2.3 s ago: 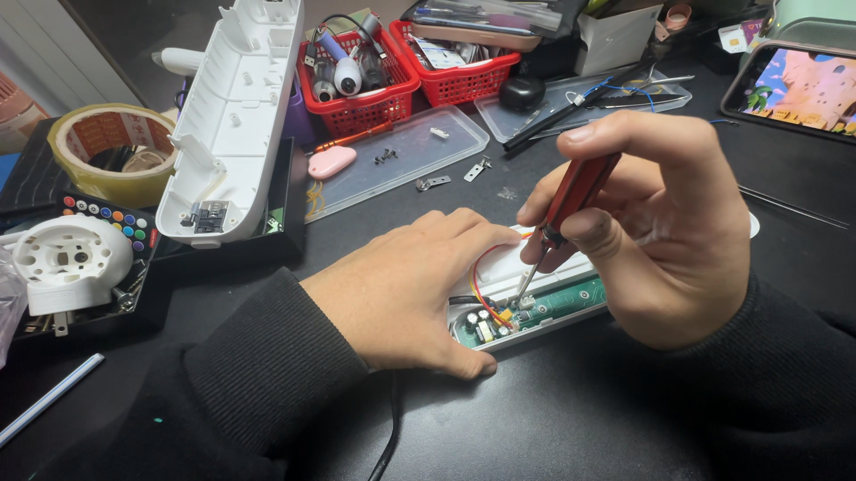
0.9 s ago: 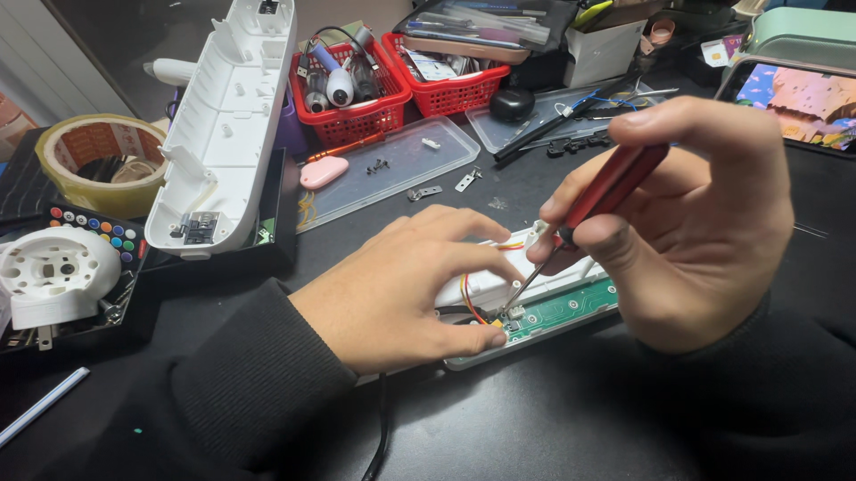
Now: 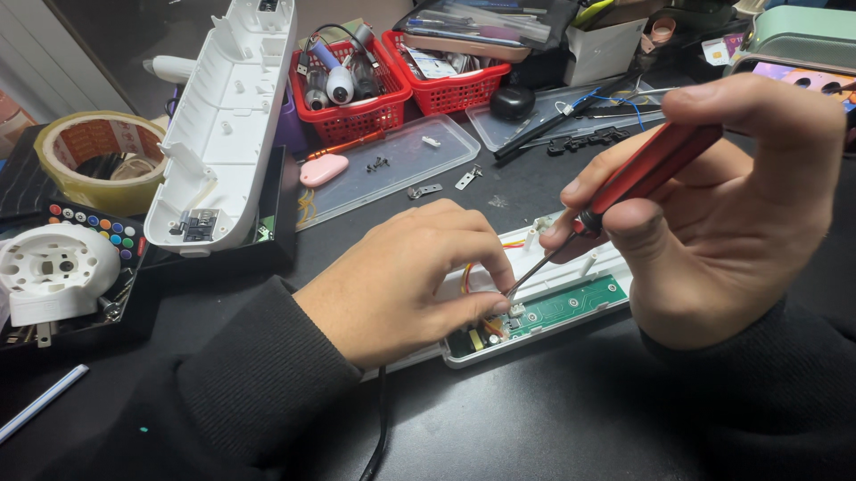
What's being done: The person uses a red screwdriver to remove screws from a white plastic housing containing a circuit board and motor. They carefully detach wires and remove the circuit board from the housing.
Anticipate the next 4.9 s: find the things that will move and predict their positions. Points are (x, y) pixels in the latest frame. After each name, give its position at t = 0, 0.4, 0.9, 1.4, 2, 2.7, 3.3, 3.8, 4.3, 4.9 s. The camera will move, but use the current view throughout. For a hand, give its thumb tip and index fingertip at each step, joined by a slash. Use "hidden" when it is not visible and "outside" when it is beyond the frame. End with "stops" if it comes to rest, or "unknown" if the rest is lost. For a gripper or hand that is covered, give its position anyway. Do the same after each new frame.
red screwdriver: (621, 195) (630, 188) (644, 174) (655, 171) (658, 176) (661, 173) (664, 169) (665, 164) (657, 166) (658, 168)
left hand: (502, 305)/(506, 300) (504, 300)/(492, 300) (497, 282)/(499, 284) (499, 293)/(503, 277) (500, 281)/(498, 272) (505, 287)/(487, 281) (505, 286)/(492, 284) (504, 280)/(493, 275) (503, 284)/(493, 277) (505, 287)/(492, 282)
right hand: (614, 202)/(687, 108) (622, 187)/(706, 97) (652, 171)/(731, 72) (680, 169)/(750, 76) (678, 179)/(756, 83) (690, 177)/(780, 73) (694, 172)/(771, 71) (693, 164)/(772, 67) (684, 163)/(756, 75) (686, 161)/(760, 76)

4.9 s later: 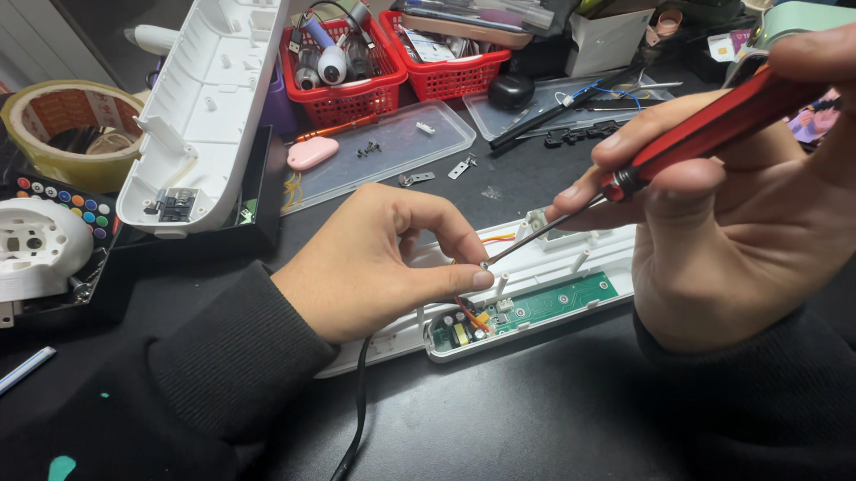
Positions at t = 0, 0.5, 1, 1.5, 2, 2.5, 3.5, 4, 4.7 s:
red screwdriver: (661, 160) (664, 158) (676, 153) (652, 151) (644, 154) (645, 154) (635, 161) stops
small silver screw: (483, 266) (484, 265) (500, 263) (504, 263) (503, 270) (511, 277) (506, 283) stops
left hand: (493, 282)/(480, 276) (493, 284)/(485, 273) (492, 344)/(482, 232) (480, 368)/(483, 247) (476, 370)/(486, 252) stops
right hand: (692, 153)/(780, 61) (694, 146)/(796, 53) (712, 153)/(804, 51) (681, 157)/(760, 53) (672, 179)/(752, 74) (666, 175)/(744, 77) (616, 190)/(692, 91) (600, 189)/(676, 87) (579, 204)/(654, 101)

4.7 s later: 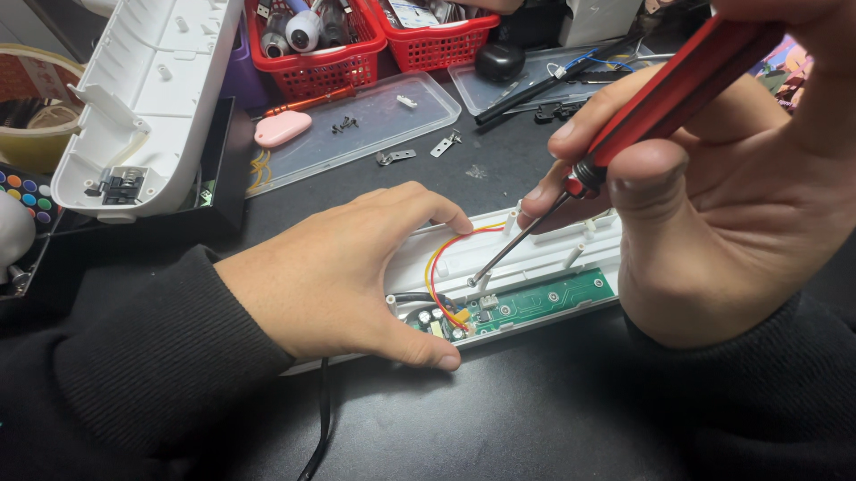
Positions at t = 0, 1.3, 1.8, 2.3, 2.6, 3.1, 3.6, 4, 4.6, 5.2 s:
red screwdriver: (626, 135) (544, 186) (528, 198) (526, 200) (522, 205) (509, 202) (519, 199) (519, 193) (512, 200) (522, 202)
small silver screw: (473, 281) (458, 305) (458, 309) (459, 310) (457, 309) (466, 303) stops
right hand: (563, 184)/(656, 57) (528, 210)/(599, 93) (507, 218)/(570, 109) (503, 220)/(564, 110) (512, 245)/(562, 109) (494, 229)/(534, 107) (543, 209)/(533, 111) (503, 222)/(552, 94) (507, 218)/(529, 100) (545, 219)/(533, 115)

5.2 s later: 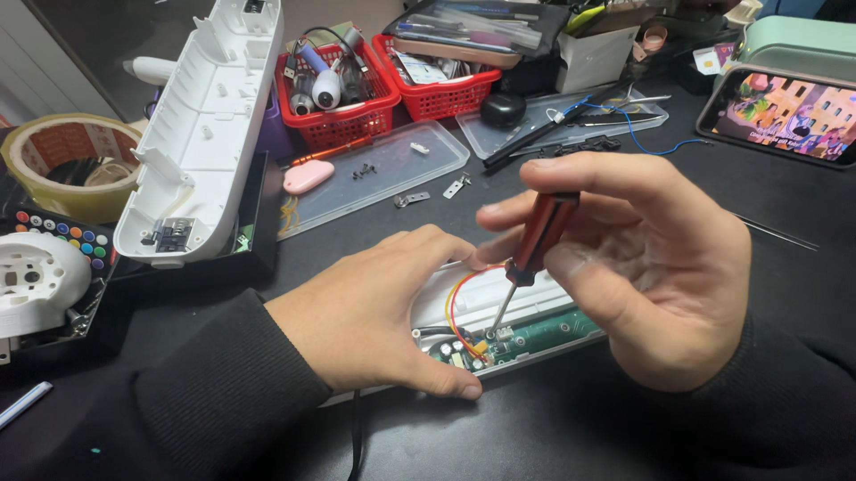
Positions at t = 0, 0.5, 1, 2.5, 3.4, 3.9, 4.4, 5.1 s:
red screwdriver: (536, 246) (537, 239) (539, 251) (533, 254) (515, 262) (506, 251) (561, 213) (555, 227)
right hand: (557, 260)/(542, 175) (526, 263)/(556, 167) (537, 277)/(544, 181) (546, 263)/(538, 184) (543, 251)/(504, 190) (509, 269)/(508, 174) (561, 208)/(569, 97) (558, 233)/(562, 163)

